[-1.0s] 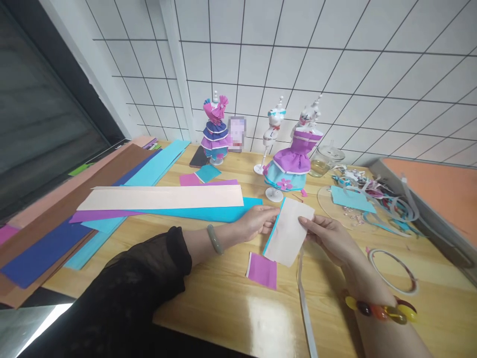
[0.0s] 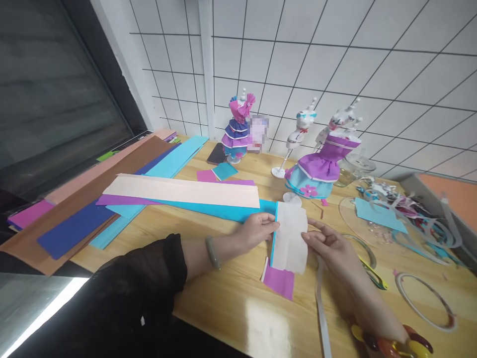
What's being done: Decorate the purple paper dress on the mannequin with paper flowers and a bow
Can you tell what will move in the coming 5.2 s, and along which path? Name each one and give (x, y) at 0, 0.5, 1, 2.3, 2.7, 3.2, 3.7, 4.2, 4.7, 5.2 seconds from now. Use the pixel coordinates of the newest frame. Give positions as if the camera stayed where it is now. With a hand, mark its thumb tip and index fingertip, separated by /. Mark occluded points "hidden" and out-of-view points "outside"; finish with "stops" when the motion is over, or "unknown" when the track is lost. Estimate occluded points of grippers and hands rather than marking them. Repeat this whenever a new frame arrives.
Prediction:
cream paper piece with blue edge: (289, 237) (291, 237) (291, 238) (291, 243) (291, 242) (289, 242) (288, 237) (287, 236) (275, 221) (276, 222)
left hand: (286, 225)/(283, 229) (288, 223)/(288, 224) (287, 227)/(281, 218) (286, 227)/(282, 227) (285, 226)/(281, 225) (287, 226)/(282, 224) (285, 223)/(280, 223) (280, 220)/(278, 218) (271, 210)/(267, 207) (273, 211)/(270, 212)
right hand: (304, 234)/(302, 220) (304, 234)/(311, 212) (304, 234)/(310, 212) (305, 232)/(303, 223) (306, 233)/(301, 225) (305, 234)/(300, 230) (305, 233)/(301, 240) (308, 231)/(302, 236) (279, 270)/(278, 272) (274, 273)/(271, 277)

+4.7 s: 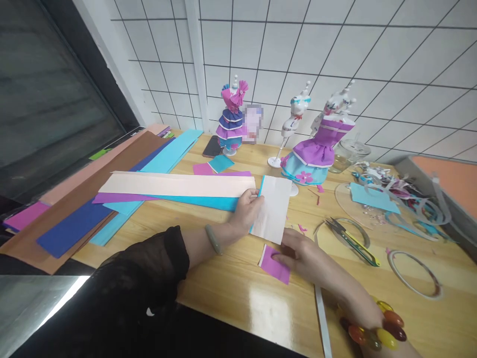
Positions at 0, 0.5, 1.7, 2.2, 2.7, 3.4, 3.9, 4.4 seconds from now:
cream paper piece with blue edge: (271, 209) (272, 209) (277, 241) (280, 242) (281, 242) (281, 254) (276, 242) (281, 240)
purple paper square with white edge: (274, 266) (274, 268) (289, 228) (292, 226) (285, 214) (286, 222) (277, 211) (279, 209)
left hand: (267, 199)/(264, 196) (269, 199)/(267, 200) (286, 215)/(287, 211) (281, 212)/(283, 213) (282, 207)/(295, 212) (288, 222)/(284, 221) (281, 215)/(281, 211) (279, 209)/(286, 208)
right hand: (277, 255)/(276, 256) (272, 258)/(269, 262) (294, 224)/(294, 210) (299, 225)/(295, 215) (302, 225)/(295, 206) (301, 245)/(295, 217) (290, 229)/(287, 205) (289, 229)/(286, 205)

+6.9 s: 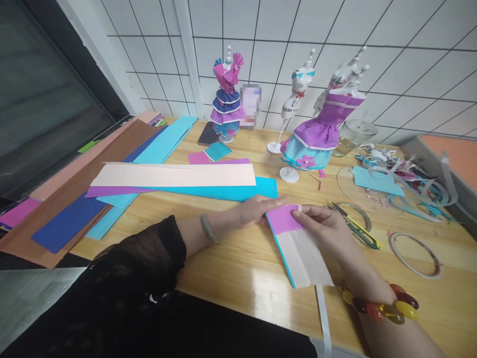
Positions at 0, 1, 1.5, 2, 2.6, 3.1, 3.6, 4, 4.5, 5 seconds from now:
cream paper piece with blue edge: (300, 251) (304, 213) (290, 195) (291, 180) (296, 183) (300, 189) (301, 190) (302, 188) (302, 188) (296, 188)
purple paper square with white edge: (283, 219) (273, 198) (266, 187) (262, 181) (269, 188) (272, 193) stops
yellow and black thread snips: (356, 228) (341, 212) (344, 202) (290, 226) (292, 225) stops
left hand: (287, 200)/(289, 216) (281, 195)/(282, 199) (274, 181)/(274, 186) (267, 177)/(269, 178) (274, 183)/(276, 185) (276, 189)/(278, 192) (274, 188)/(278, 188) stops
right hand: (293, 213)/(289, 216) (336, 216)/(337, 217) (352, 192)/(343, 196) (284, 208)/(272, 213) (291, 205)/(277, 215) (292, 205)/(277, 216) (291, 206)/(279, 217) stops

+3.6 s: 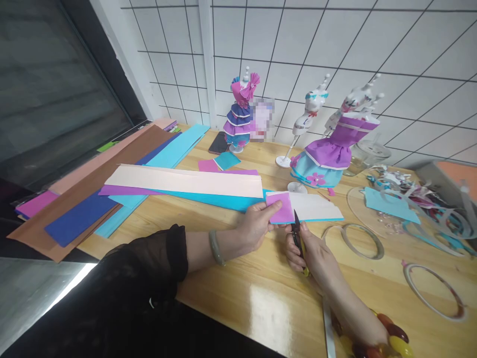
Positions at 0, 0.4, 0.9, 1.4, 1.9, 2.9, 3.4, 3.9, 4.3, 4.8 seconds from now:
left hand: (283, 204)/(287, 203) (282, 203)/(288, 203) (282, 204)/(288, 202) (282, 203)/(287, 203) (283, 203)/(288, 202) (287, 206)/(291, 208) (288, 210)/(292, 212) (287, 209)/(292, 210) stops
right hand: (300, 223)/(285, 233) (300, 223)/(286, 233) (300, 223)/(287, 234) (298, 223)/(288, 234) (302, 222)/(296, 252) (304, 223)/(287, 237) (305, 222)/(288, 240) stops

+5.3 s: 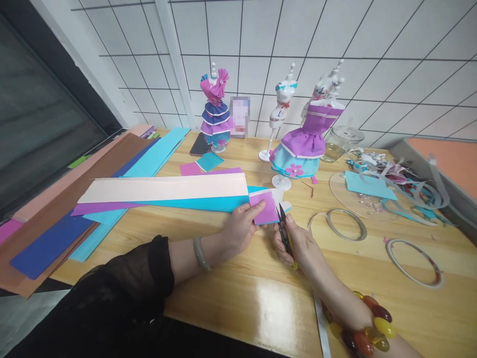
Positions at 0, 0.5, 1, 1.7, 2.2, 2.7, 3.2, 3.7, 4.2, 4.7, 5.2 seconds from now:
cream paper piece with blue edge: (279, 200) (282, 201) (283, 203) (284, 203) (285, 203) (286, 203) (285, 206) stops
purple paper square with white edge: (264, 208) (266, 210) (268, 214) stops
left hand: (266, 203)/(272, 201) (270, 205)/(275, 207) (271, 208)/(278, 208) stops
right hand: (286, 215)/(273, 233) (285, 215)/(273, 238) (288, 216)/(281, 248) (289, 215)/(284, 245) stops

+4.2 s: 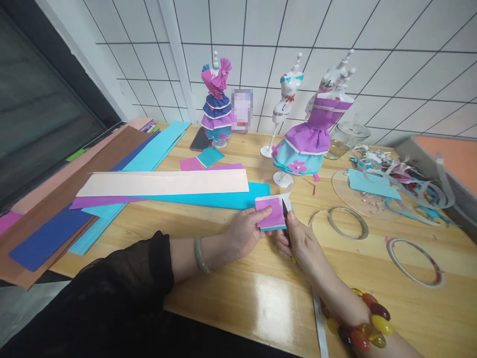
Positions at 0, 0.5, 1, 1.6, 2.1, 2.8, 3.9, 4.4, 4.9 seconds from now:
cream paper piece with blue edge: (287, 202) (287, 205) (287, 205) (288, 206) (288, 206) (289, 207) (304, 203) stops
purple paper square with white edge: (270, 213) (270, 213) (269, 213) (271, 215) (272, 215) (271, 215) (271, 214) (276, 230) (281, 217)
yellow and black thread snips: (288, 230) (287, 230) (287, 230) (288, 229) (289, 229) (288, 229) (332, 206) (336, 216) (336, 216)
left hand: (274, 208)/(280, 205) (273, 208)/(279, 205) (272, 207)/(278, 205) (277, 212)/(281, 208) (276, 211)/(281, 207) (276, 210)/(281, 207) (277, 210)/(279, 210) (285, 226)/(283, 231) (281, 215)/(277, 223)
right hand: (289, 214)/(285, 242) (287, 212)/(284, 240) (289, 213)/(283, 241) (291, 214)/(280, 238) (290, 212)/(286, 236) (288, 212)/(286, 234) (328, 206)/(335, 201) (283, 221)/(278, 222) (293, 212)/(287, 212)

